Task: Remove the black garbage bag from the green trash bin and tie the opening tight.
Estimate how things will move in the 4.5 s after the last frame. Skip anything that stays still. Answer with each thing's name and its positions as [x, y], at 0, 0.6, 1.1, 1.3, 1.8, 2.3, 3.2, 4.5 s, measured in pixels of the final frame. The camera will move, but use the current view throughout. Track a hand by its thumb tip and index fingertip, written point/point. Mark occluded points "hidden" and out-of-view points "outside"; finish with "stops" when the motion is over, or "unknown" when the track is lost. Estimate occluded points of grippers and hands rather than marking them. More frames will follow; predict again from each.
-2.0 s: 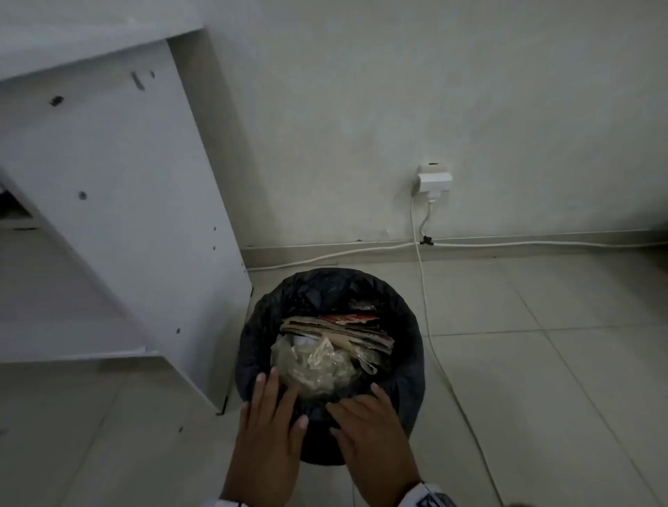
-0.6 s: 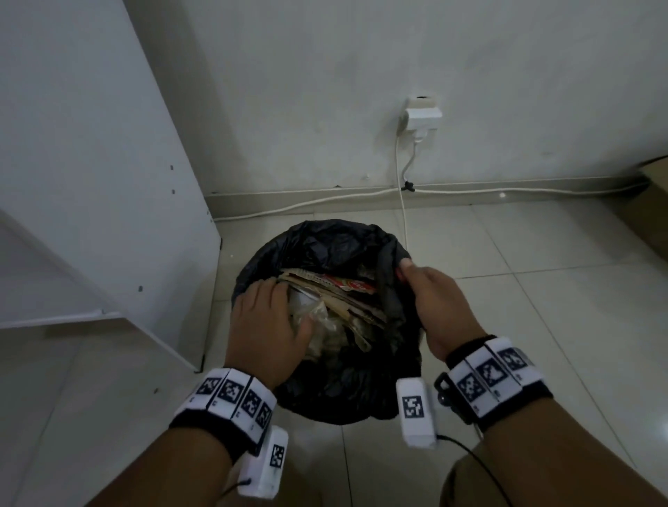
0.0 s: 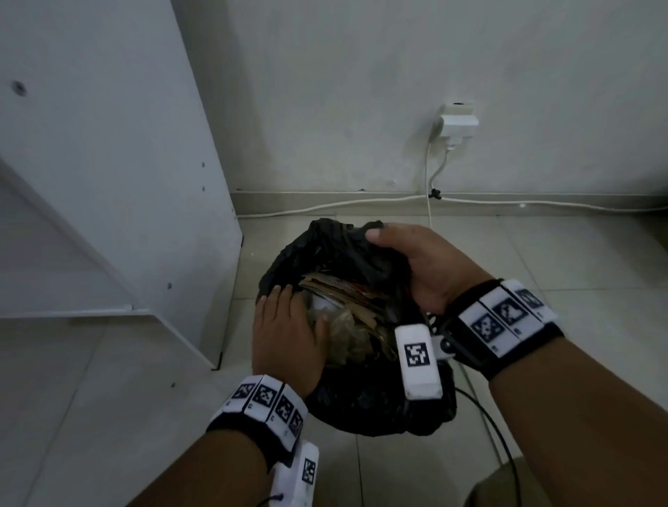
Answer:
black garbage bag with red drawstring: [350, 324] [352, 347] [366, 351] [366, 351] [364, 344] [358, 334] [353, 332] [351, 301]
left hand: [321, 316]/[301, 299] [318, 306]/[333, 284] [338, 260]/[346, 254] [329, 277]/[328, 280] [335, 251]/[341, 257] [299, 253]/[306, 263] [252, 256]/[244, 300] [265, 195]/[256, 202]
right hand: [366, 242]/[355, 246] [354, 335]/[355, 341] [390, 289]/[377, 222] [391, 262]/[383, 262] [355, 279]/[344, 236] [370, 235]/[360, 199] [286, 175]/[269, 180] [395, 278]/[393, 254]

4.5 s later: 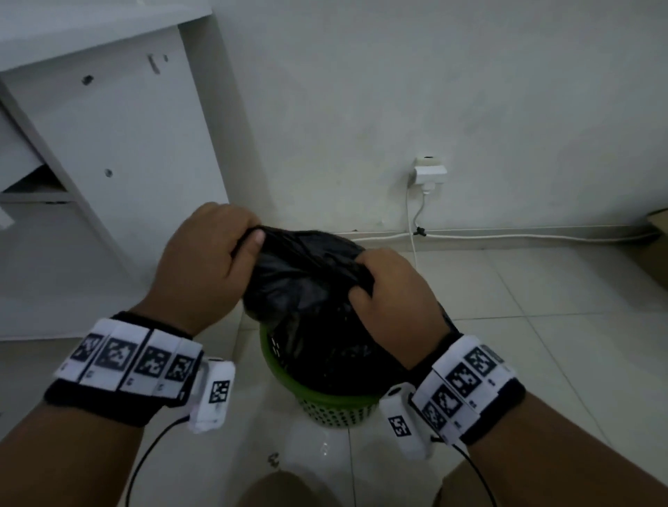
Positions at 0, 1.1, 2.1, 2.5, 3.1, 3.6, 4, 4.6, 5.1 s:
black garbage bag with red drawstring: [326, 312] [361, 304] [373, 304] [359, 310] [352, 331] [348, 334] [348, 336] [339, 337] [348, 337]
left hand: [255, 231]/[251, 237] [380, 267]/[372, 205] [424, 240]/[417, 247] [419, 234]/[425, 270] [339, 314]/[332, 319] [327, 321]/[326, 324] [330, 322]/[326, 326] [353, 322]/[349, 329] [349, 328]/[346, 302]
right hand: [352, 289]/[352, 272] [425, 225]/[405, 214] [443, 232]/[436, 229] [441, 233]/[436, 236] [429, 289]/[431, 299] [432, 310]/[437, 315] [427, 315]/[433, 319] [366, 325]/[363, 325] [395, 333]/[400, 338]

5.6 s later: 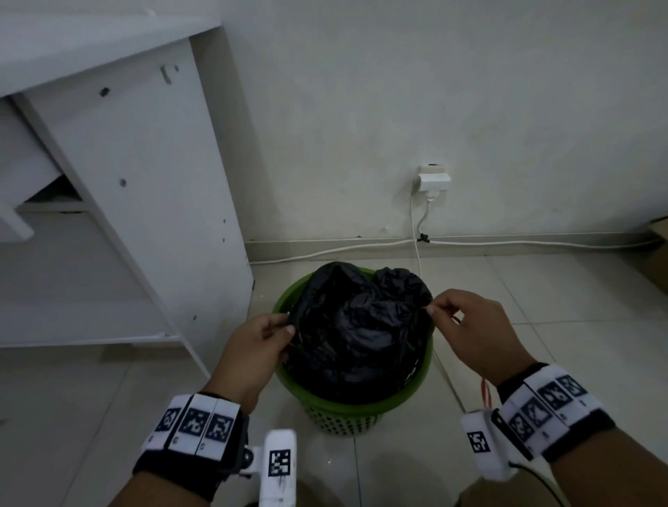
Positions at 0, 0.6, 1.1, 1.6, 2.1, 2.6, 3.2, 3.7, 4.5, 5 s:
left hand: [289, 329]/[293, 321] [303, 317]/[296, 294] [295, 296]/[301, 307] [301, 312]/[306, 295] [258, 276]/[271, 279] [283, 288]/[286, 294] [275, 322]/[270, 339] [273, 330]/[274, 347] [325, 313]/[318, 328] [321, 312]/[319, 334]
right hand: [430, 308]/[432, 318] [310, 323]/[308, 273] [310, 315]/[307, 313] [303, 309]/[296, 285] [301, 307]/[298, 306] [320, 325]/[326, 326] [341, 328]/[342, 326] [342, 318]/[341, 321] [333, 325]/[329, 323] [339, 338]/[341, 300]

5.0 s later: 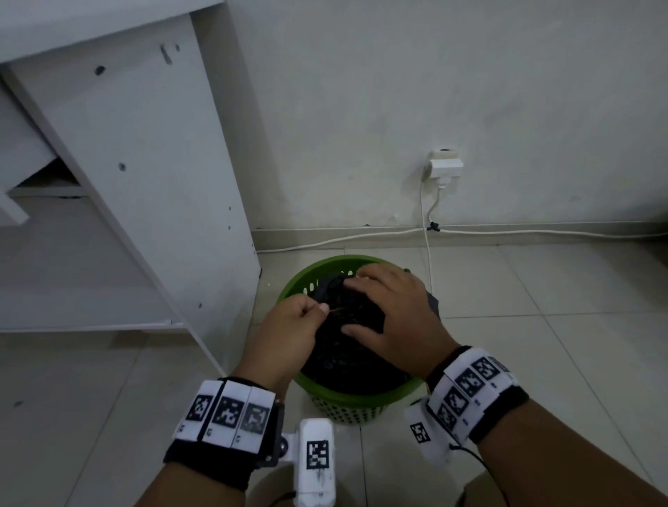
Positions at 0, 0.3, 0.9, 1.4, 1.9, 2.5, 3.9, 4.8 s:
left hand: [326, 302]/[324, 325] [308, 285]/[312, 306] [311, 292]/[318, 304] [350, 284]/[377, 306] [364, 305]/[365, 309] [348, 297]/[357, 310] [344, 287]/[313, 313] [285, 283]/[289, 310]
right hand: [344, 328]/[346, 290] [378, 335]/[392, 307] [398, 308]/[399, 333] [356, 316]/[357, 324] [369, 277]/[372, 299] [374, 289]/[379, 272] [412, 238]/[410, 272] [379, 287]/[397, 312]

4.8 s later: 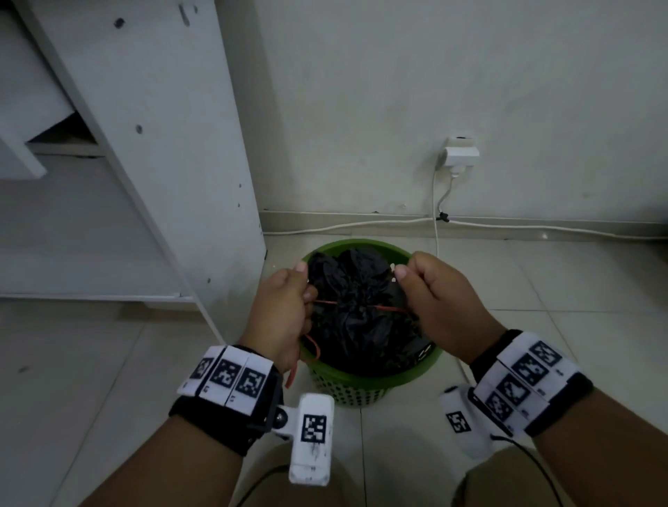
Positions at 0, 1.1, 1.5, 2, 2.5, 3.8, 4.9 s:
black garbage bag with red drawstring: [360, 313] [359, 325] [365, 332] [361, 336] [360, 327] [361, 326] [355, 330]
left hand: [300, 259]/[303, 286] [368, 260]/[369, 259] [375, 296]/[378, 294] [359, 261]/[362, 281] [348, 279]/[354, 284] [359, 307]/[345, 272] [337, 265]/[357, 300]
right hand: [397, 268]/[414, 293] [358, 296]/[352, 283] [374, 274]/[370, 280] [358, 307]/[359, 279] [361, 273]/[366, 270] [364, 303]/[360, 308] [341, 313]/[349, 298]

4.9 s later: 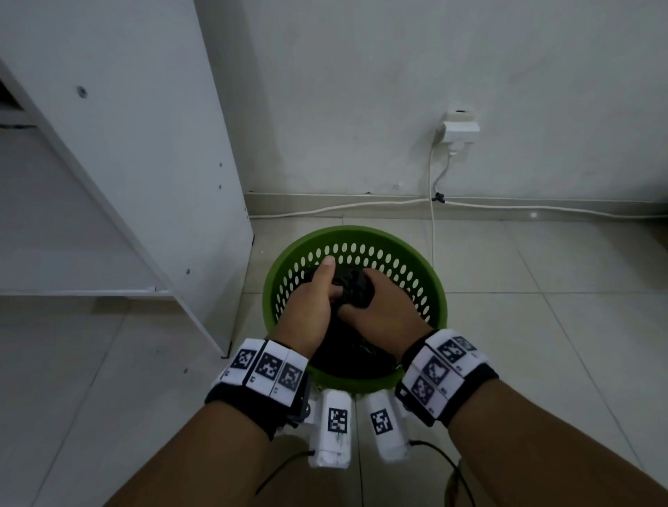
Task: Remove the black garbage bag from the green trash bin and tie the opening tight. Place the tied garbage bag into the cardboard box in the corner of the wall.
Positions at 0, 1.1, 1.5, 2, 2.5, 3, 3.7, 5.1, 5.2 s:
black garbage bag with red drawstring: [351, 324] [339, 327] [345, 320] [350, 296] [370, 278] hidden hidden hidden hidden
left hand: [331, 254]/[352, 290] [337, 391]/[290, 304] [345, 383]/[294, 295] [340, 380]/[294, 302] [336, 375]/[281, 319] unknown
right hand: [335, 306]/[344, 288] [343, 295]/[338, 294] [351, 281]/[346, 285] [380, 219]/[368, 227] [433, 170]/[410, 181] unknown

